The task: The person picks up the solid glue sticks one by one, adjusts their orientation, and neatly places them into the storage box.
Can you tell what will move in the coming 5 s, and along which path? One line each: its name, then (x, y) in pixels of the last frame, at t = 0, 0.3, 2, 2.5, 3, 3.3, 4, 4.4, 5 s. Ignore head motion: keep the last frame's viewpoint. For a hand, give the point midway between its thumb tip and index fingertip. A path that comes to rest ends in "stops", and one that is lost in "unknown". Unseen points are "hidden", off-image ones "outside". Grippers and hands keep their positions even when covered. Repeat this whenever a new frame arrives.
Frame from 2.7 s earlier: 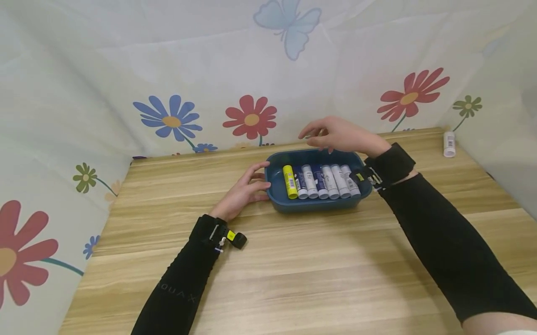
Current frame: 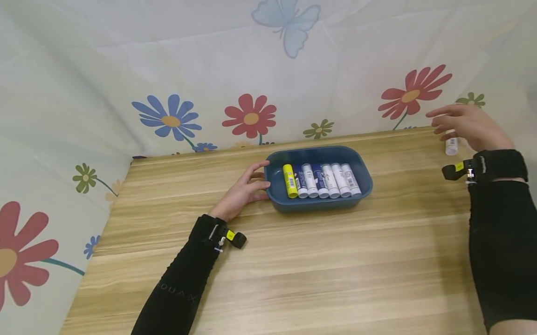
white glue stick: (451, 143) (451, 143) hidden hidden (446, 146) (440, 140) (430, 133) (426, 128) (415, 124)

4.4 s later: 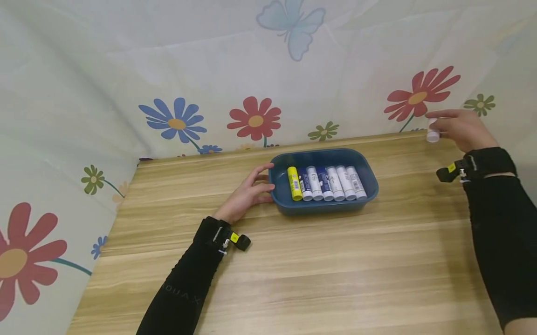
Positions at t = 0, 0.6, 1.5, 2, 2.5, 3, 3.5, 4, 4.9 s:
white glue stick: (433, 130) (422, 127) (400, 124) (394, 125) (385, 127) (375, 128) (370, 131) (362, 135) (356, 139)
right hand: (427, 121) (416, 118) (392, 116) (387, 119) (379, 122) (369, 124) (364, 129) (357, 132) (351, 136)

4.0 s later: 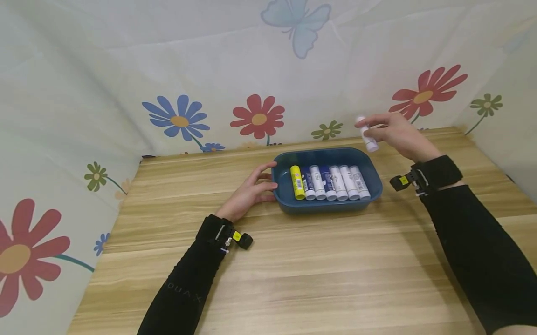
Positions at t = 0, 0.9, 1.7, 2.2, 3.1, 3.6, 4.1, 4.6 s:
white glue stick: (367, 134) (360, 138) (353, 138) (344, 139) (311, 151) (295, 170) (290, 178) (288, 187)
right hand: (361, 131) (355, 135) (347, 135) (338, 137) (306, 148) (291, 166) (286, 173) (282, 180)

